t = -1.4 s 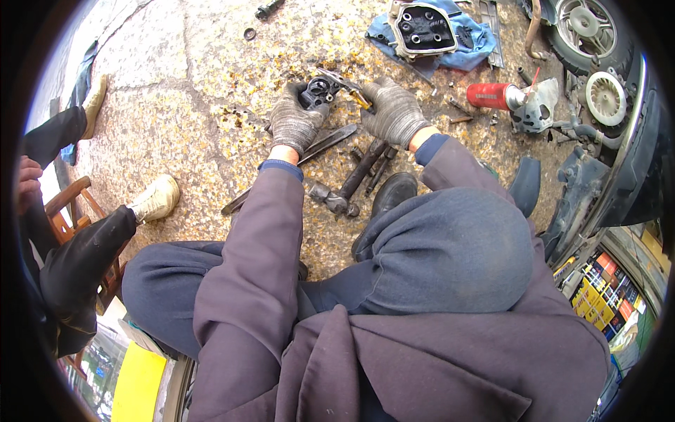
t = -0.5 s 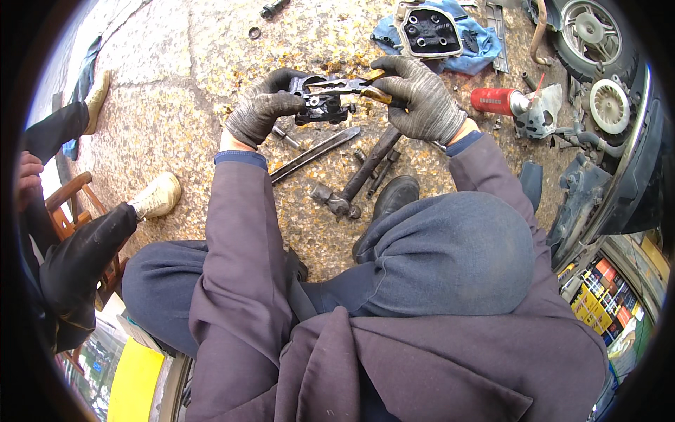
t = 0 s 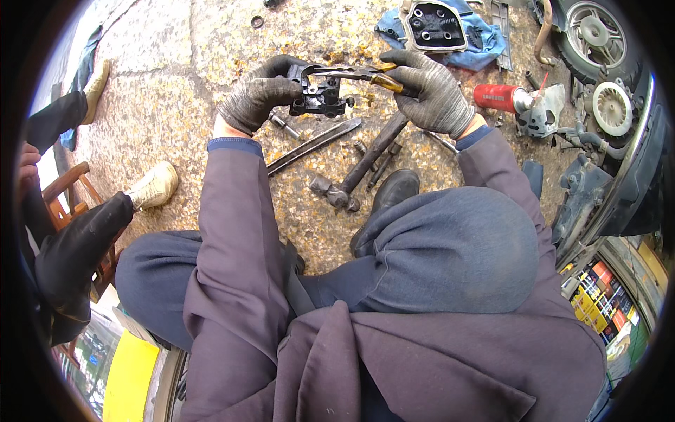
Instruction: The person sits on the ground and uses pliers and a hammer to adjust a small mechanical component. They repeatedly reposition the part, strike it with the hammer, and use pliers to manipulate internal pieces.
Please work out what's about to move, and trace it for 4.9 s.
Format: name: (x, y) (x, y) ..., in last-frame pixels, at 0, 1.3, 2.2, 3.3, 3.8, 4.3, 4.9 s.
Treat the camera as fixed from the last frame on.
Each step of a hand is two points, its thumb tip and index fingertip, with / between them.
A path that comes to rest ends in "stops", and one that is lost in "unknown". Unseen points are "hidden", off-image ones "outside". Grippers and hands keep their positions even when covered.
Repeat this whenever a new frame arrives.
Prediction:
black metal rocker arm bracket: (317, 93) (324, 107) (329, 113) (337, 113) (336, 109) (338, 101) (352, 87)
yellow-handled pliers: (361, 75) (364, 94) (370, 92) (376, 95) (376, 94) (375, 92) (390, 86)
left hand: (296, 87)/(307, 66) (312, 88)/(318, 75) (321, 88)/(325, 83) (330, 92)/(338, 84) (334, 92)/(333, 82) (345, 89)/(324, 80) (355, 73)/(323, 66)
right hand: (398, 92)/(383, 73) (393, 112)/(390, 95) (388, 115)/(382, 96) (401, 108)/(389, 92) (402, 115)/(391, 92) (402, 115)/(396, 93) (410, 105)/(402, 86)

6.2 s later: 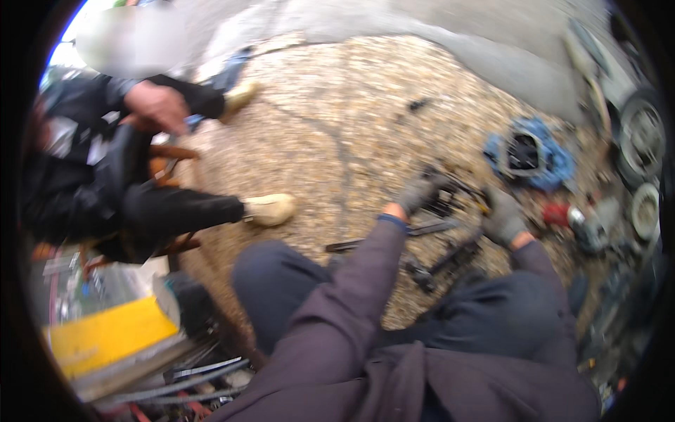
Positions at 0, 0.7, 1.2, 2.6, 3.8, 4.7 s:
black metal rocker arm bracket: (442, 194) (452, 180) (451, 187) (457, 188) stops
yellow-handled pliers: (474, 193) (466, 183) (464, 202) (483, 203) (474, 184) (476, 166)
long flat steel pry bar: (411, 232) (411, 232) (411, 232) (388, 240) (451, 215) (455, 205)
left hand: (445, 180)/(444, 178) (440, 185)/(427, 174) (443, 200)/(436, 189) (431, 235)/(426, 217) (449, 220)/(445, 212) (445, 210)/(439, 203)
right hand: (484, 211)/(483, 192) (478, 205)/(482, 177) (472, 224)/(481, 193) (487, 228)/(492, 211) (476, 206)/(482, 190) (473, 183)/(479, 177)

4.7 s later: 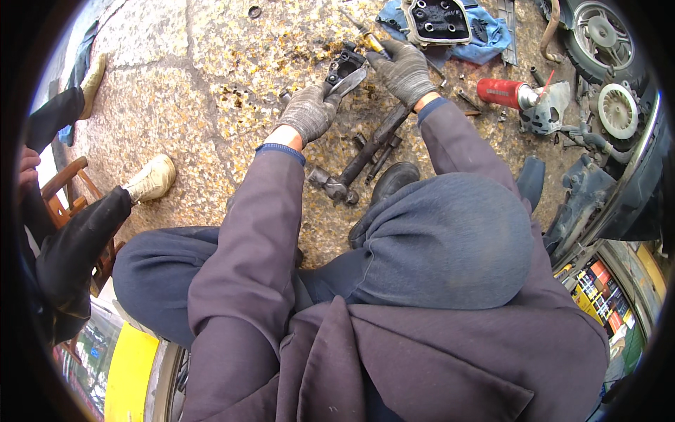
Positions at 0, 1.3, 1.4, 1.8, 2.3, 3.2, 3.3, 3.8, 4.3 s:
yellow-handled pliers: (367, 37) (423, 78) (422, 88) (405, 100) (416, 100) (422, 68) (399, 65) (361, 65) (353, 79)
long flat steel pry bar: (340, 91) (270, 153) stops
ball-peen hammer: (360, 161) (371, 141) (350, 155) stops
dark socket extension bar: (384, 158) (384, 158) (386, 157) (394, 152) (404, 146) (373, 122) (360, 105) (340, 93) (341, 111)
left hand: (335, 99)/(328, 93) (372, 150)/(363, 140) (385, 164)/(379, 148) (385, 159)/(381, 153) (395, 164)/(390, 159) (371, 128)/(368, 116) (336, 108)/(338, 99) (334, 109)/(331, 104) (332, 125)/(325, 119)
right hand: (366, 59)/(375, 50) (412, 98)/(414, 92) (411, 110)/(414, 104) (402, 120)/(398, 120) (410, 120)/(407, 120) (410, 92)/(408, 85) (395, 88)/(393, 80) (366, 91)/(372, 72) (368, 117)/(369, 84)

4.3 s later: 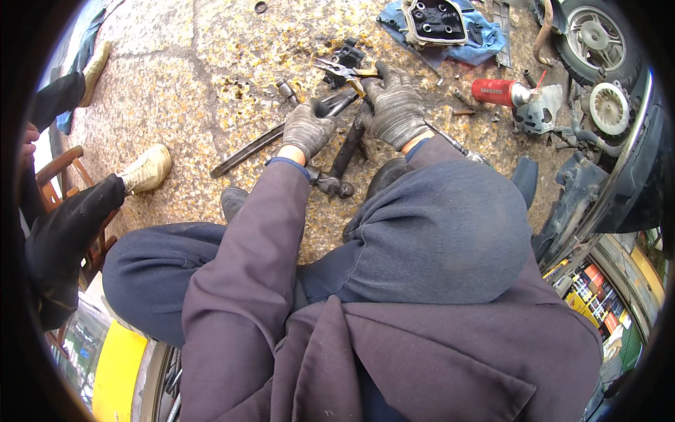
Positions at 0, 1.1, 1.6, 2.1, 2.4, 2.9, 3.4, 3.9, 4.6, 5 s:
black metal rocker arm bracket: (344, 61) (344, 61) (344, 61) (344, 61) (344, 61) (344, 61) (339, 48) (341, 47) hidden hidden
yellow-handled pliers: (352, 75) (347, 77) (345, 78) (349, 79) (345, 77) (348, 73) (346, 68) (348, 67) (346, 52) (325, 47)
long flat steel pry bar: (269, 137) (269, 137) (269, 137) (269, 137) (269, 137) (269, 137) (269, 137) (269, 137) (269, 137) (321, 94)
dark socket extension bar: (340, 105) (334, 130) stops
left hand: (330, 120)/(323, 115) (333, 86)/(329, 78) (332, 84)/(329, 76) (336, 85)/(330, 78) (334, 85)/(304, 54) (342, 85)/(327, 55) (336, 78)/(322, 50) (335, 78)/(323, 35) (337, 68)/(331, 34) (321, 62)/(301, 33)
right hand: (365, 112)/(368, 81) (364, 119)/(364, 85) (367, 119)/(363, 83) (366, 109)/(359, 73) (367, 99)/(362, 54) (377, 91)/(365, 47) (378, 82)/(358, 42) (373, 83)/(360, 46) (360, 65)/(378, 26) (326, 113)/(316, 108)

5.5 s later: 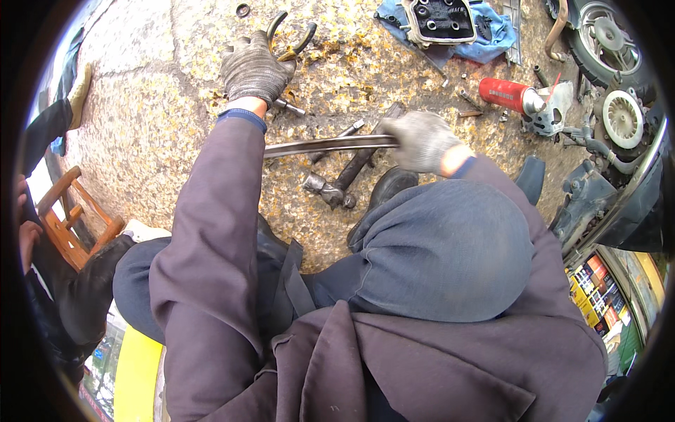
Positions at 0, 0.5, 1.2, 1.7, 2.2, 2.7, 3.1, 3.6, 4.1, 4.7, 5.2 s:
black metal rocker arm bracket: hidden hidden hidden hidden hidden hidden hidden hidden (264, 83) (288, 67) (286, 71)
yellow-handled pliers: (286, 42) (288, 40) (291, 39) (291, 46) (271, 53) (272, 52) (262, 58) (254, 68) (233, 48) (245, 37) (254, 36)
long flat steel pry bar: (332, 145) (355, 53) (353, 55) (322, 40) (327, 25) (278, 49) (324, 26) (323, 30) (323, 33) (351, 70) (389, 90)
left hand: (289, 61)/(260, 39) (291, 58)/(264, 34) (291, 59)/(266, 34) (289, 63)/(264, 39) (272, 69)/(246, 50) (274, 71)/(247, 51) (261, 73)/(234, 61) (259, 88)/(229, 74) (259, 53)/(246, 52) (267, 35)/(271, 41) (283, 42)/(273, 40)
right hand: (401, 147)/(394, 139) (439, 145)/(440, 135) (392, 99)/(395, 93) (373, 95)/(385, 96) (372, 81)/(381, 81) (351, 82)/(360, 81) (348, 71)/(354, 72) (327, 84)/(347, 84) (375, 93)/(382, 93) (392, 120)/(400, 119) (412, 147)/(411, 146)

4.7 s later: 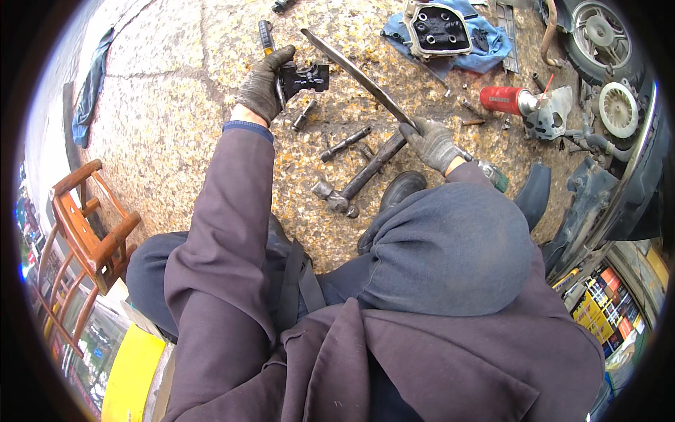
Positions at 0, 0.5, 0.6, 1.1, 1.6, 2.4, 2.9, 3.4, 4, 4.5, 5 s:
black metal rocker arm bracket: (306, 78) (304, 82) (301, 85) (299, 92) (301, 92) (307, 93) (311, 90) (312, 90) (316, 99) (314, 95) (311, 92)
yellow-handled pliers: (269, 50) (277, 50) (276, 52) (280, 56) (282, 57) (287, 55) (291, 54) (289, 51) (305, 65) (304, 68) (296, 56)
long flat steel pry bar: (361, 80) (395, 98) (395, 99) (397, 100) (393, 107) (380, 76) (407, 89) stops
left hand: (288, 49)/(291, 54) (302, 55)/(293, 54) (301, 60)/(288, 56) (303, 66)/(288, 61) (305, 68)/(290, 63) (309, 66)/(297, 61) (313, 61)/(303, 62) (310, 60)/(302, 59) (324, 82)/(308, 63) (321, 86)/(304, 62) (314, 71)/(296, 64)
right hand: (400, 128)/(408, 129) (419, 154)/(419, 155) (423, 158)/(424, 157) (429, 152)/(434, 149) (435, 142)/(442, 138) (380, 97)/(388, 89) (330, 96)/(337, 84) (331, 86)/(330, 79) (350, 81)/(350, 76) (374, 44)/(355, 40) (324, 80)/(320, 87)

